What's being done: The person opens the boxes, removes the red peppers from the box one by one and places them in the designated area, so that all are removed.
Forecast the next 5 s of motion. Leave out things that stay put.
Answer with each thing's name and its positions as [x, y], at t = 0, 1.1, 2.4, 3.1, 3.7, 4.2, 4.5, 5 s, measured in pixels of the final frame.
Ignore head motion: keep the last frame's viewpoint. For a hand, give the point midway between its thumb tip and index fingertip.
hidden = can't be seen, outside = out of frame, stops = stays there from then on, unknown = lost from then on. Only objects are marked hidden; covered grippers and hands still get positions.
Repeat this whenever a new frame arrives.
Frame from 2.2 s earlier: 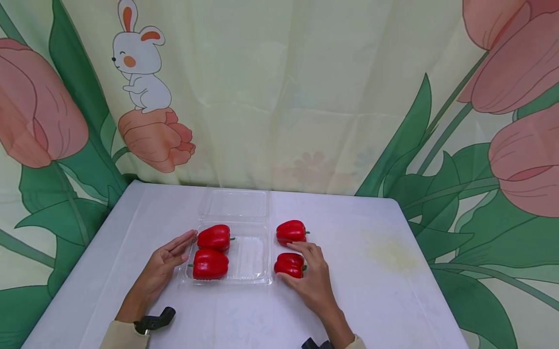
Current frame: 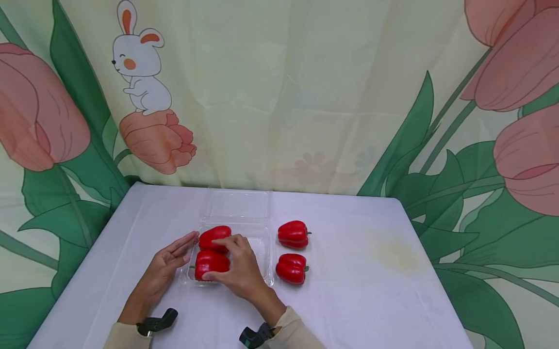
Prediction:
red bell pepper: [211, 266] [210, 265] [209, 261] [229, 252] [247, 241] [259, 234] [266, 232] [279, 229]
right hand: [209, 258] [204, 265] [204, 260] [225, 248] [243, 239] [257, 232] [265, 230] [279, 226]

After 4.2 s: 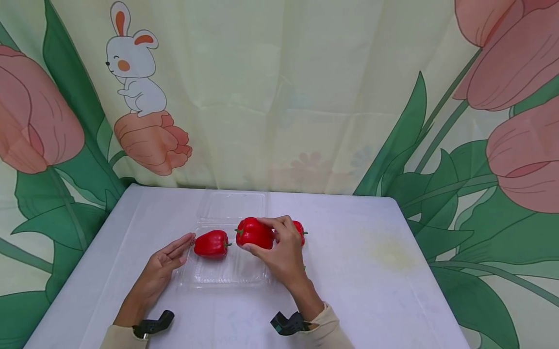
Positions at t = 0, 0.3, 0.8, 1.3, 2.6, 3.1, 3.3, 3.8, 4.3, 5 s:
red bell pepper: [255, 235] [262, 232] [276, 229] [288, 226] [320, 225] [327, 227] [328, 227] [331, 230] stops
right hand: [253, 232] [260, 230] [274, 226] [288, 222] [322, 222] [328, 223] [330, 224] [332, 227] [330, 230] [327, 226]

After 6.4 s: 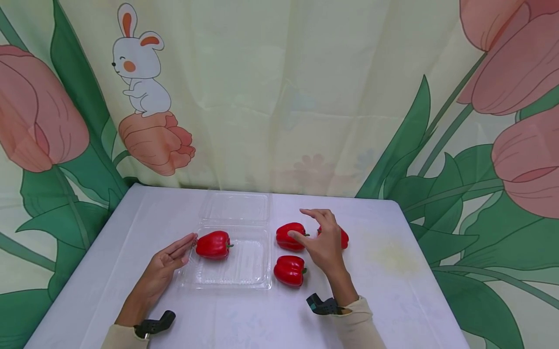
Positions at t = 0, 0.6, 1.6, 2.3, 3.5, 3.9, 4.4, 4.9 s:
right hand: [299, 221] [285, 223] [252, 229] [236, 231] [214, 237] [211, 240] [210, 244] [210, 249]

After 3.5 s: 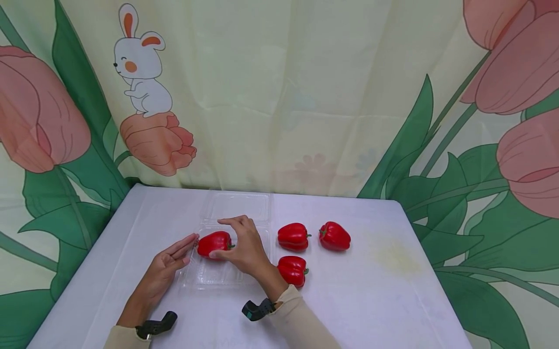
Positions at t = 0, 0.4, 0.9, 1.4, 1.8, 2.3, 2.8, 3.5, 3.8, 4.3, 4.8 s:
red bell pepper: [215, 244] [215, 244] [213, 245] [213, 248] [212, 245] [216, 245] [220, 244] [227, 245] [231, 244] [238, 244] [246, 242]
right hand: [215, 238] [213, 240] [211, 244] [211, 249] [211, 248] [215, 245] [219, 246] [227, 246] [230, 245] [236, 244] [245, 243]

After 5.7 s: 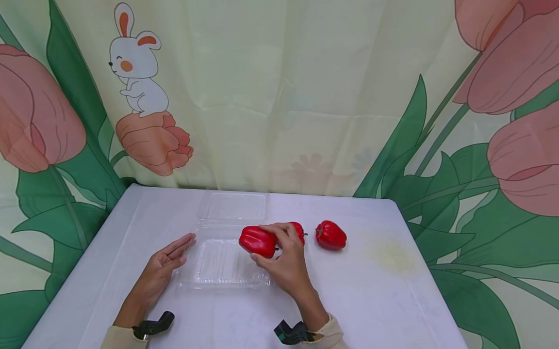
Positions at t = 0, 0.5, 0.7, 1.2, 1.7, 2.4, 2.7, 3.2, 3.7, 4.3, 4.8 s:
red bell pepper: [259, 241] [268, 245] [270, 246] [275, 247] [285, 246] [297, 245] [302, 245] [309, 247] [322, 251] [331, 260] [331, 262]
right hand: [259, 243] [269, 246] [271, 246] [277, 248] [287, 247] [298, 245] [304, 244] [311, 245] [325, 250] [333, 258] [334, 261]

